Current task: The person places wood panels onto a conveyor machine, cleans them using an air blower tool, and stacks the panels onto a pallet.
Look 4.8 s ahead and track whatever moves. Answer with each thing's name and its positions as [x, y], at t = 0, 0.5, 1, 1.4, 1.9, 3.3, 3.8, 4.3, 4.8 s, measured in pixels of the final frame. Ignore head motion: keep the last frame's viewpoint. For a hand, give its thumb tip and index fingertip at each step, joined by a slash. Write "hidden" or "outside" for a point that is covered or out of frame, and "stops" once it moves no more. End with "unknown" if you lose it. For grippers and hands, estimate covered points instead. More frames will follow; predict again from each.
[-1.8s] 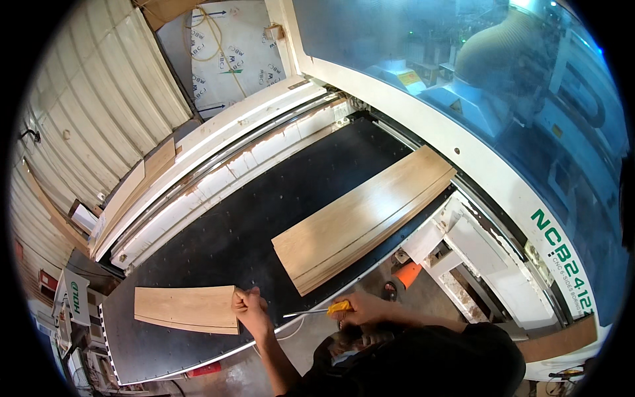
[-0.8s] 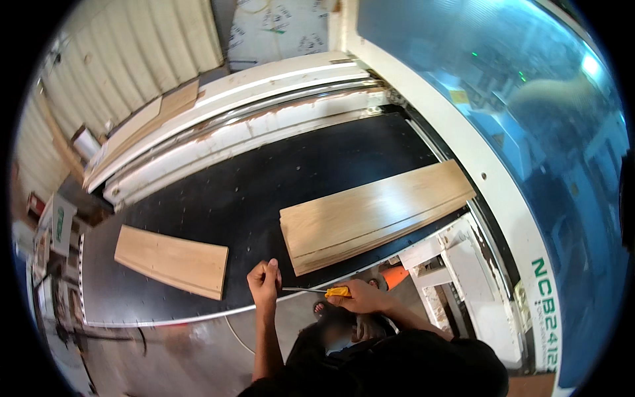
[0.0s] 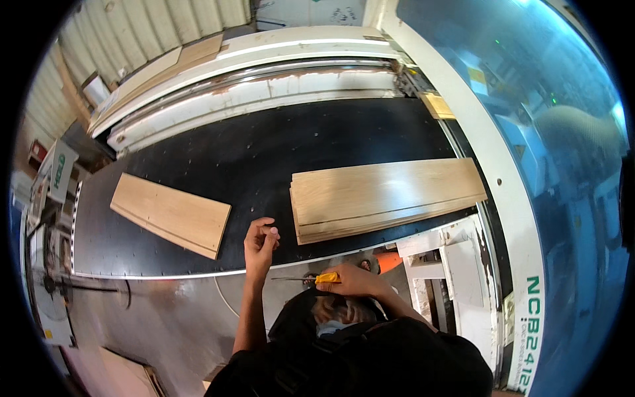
yellow-handled screwdriver: [317, 279] [314, 284] [319, 286] [310, 275] [312, 261] [434, 201] [426, 196] [473, 194] [478, 235]
grooved light wood panel: [438, 105] [438, 105] [438, 105] [438, 105] [438, 105] [438, 105] [396, 100] [383, 109] [366, 123]
left hand: [274, 229]/[273, 223] [239, 190]/[230, 179] [227, 193]/[216, 182] [233, 208]/[225, 195] [237, 208]/[226, 196] [287, 179]/[283, 165] [375, 118]/[373, 103] [375, 122]/[375, 109] [342, 142]/[344, 128]
right hand: [318, 289]/[323, 282] [315, 296]/[323, 291] [318, 295]/[329, 295] [309, 284]/[317, 279] [312, 270]/[320, 266] [428, 206]/[434, 204] [427, 199]/[424, 200] [469, 195]/[468, 200] [472, 233]/[476, 234]

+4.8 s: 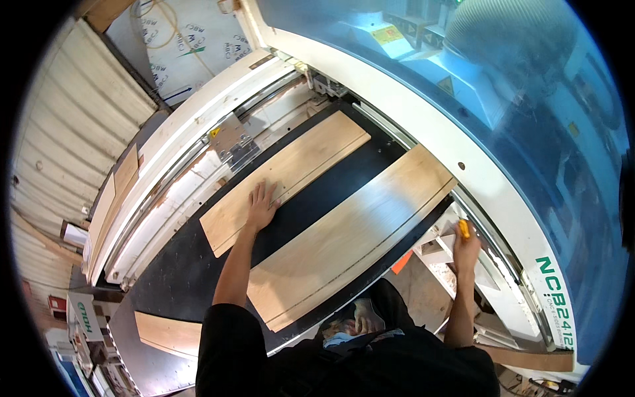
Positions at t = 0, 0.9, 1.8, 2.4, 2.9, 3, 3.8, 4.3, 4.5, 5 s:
yellow-handled screwdriver: [462, 224] hidden hidden hidden hidden hidden hidden [480, 255] stops
grooved light wood panel: [283, 176] [265, 192] [250, 230] [217, 292] [175, 351] [179, 347] [179, 347] [179, 343] [182, 344] [181, 338]
left hand: [277, 202]/[272, 185] [218, 258]/[205, 255] [204, 297]/[203, 290] [191, 339]/[181, 338] [211, 352]/[196, 354] [217, 350]/[200, 351] [243, 347]/[219, 346] [240, 350]/[219, 348] [236, 334]/[219, 329] [258, 272]/[243, 258]
right hand: [454, 227]/[460, 223] [366, 159]/[368, 148] [349, 138]/[356, 143] [294, 190]/[297, 187] [236, 326]/[235, 327] [239, 344]/[239, 343] [276, 278]/[273, 282] [275, 281]/[274, 284] [304, 263]/[302, 255] [365, 259]/[357, 239]

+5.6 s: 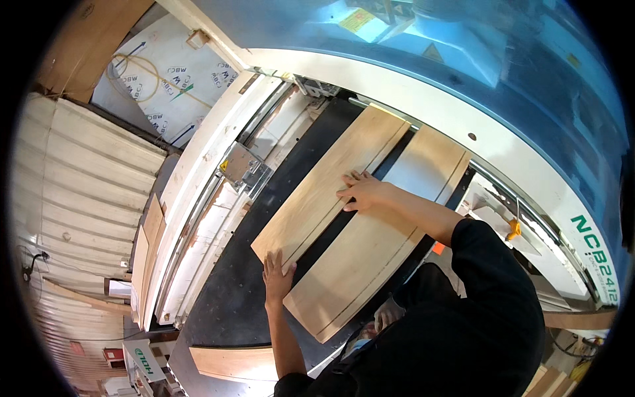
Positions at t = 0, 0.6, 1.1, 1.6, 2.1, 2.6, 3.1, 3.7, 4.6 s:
grooved light wood panel: [329, 187] [303, 161] [304, 156] [307, 149] [307, 149] [304, 150] [305, 153] [313, 161] hidden
left hand: [295, 266]/[278, 249] [281, 238]/[271, 223] [284, 225]/[275, 213] [289, 206]/[274, 199] [290, 205]/[272, 198] [288, 203]/[267, 198] [289, 205]/[259, 211] [291, 205]/[260, 207] unknown
right hand: [349, 210]/[338, 195] [328, 166]/[317, 157] [334, 152]/[326, 140] [341, 134]/[335, 120] [334, 147]/[342, 118] stops

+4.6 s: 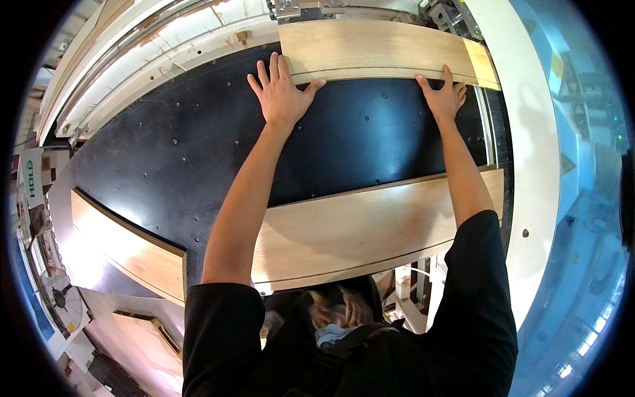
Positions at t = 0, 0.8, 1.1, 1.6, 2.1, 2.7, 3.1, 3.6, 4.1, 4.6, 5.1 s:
yellow-handled screwdriver: [453, 283] [453, 283] [453, 283] [457, 277] [460, 259] [417, 257] [403, 276] [403, 287] [399, 281] [405, 279] [404, 276]
grooved light wood panel: hidden [405, 53] [448, 60] stops

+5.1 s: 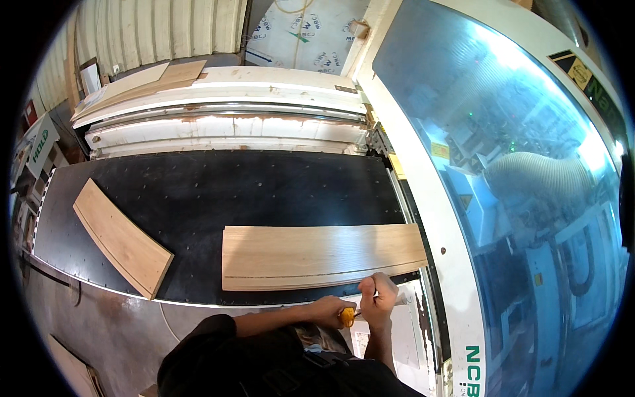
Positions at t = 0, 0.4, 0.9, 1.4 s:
right hand: [366, 278]/[366, 287] [338, 287]/[345, 288] [343, 291]/[351, 296] [338, 288]/[349, 294]

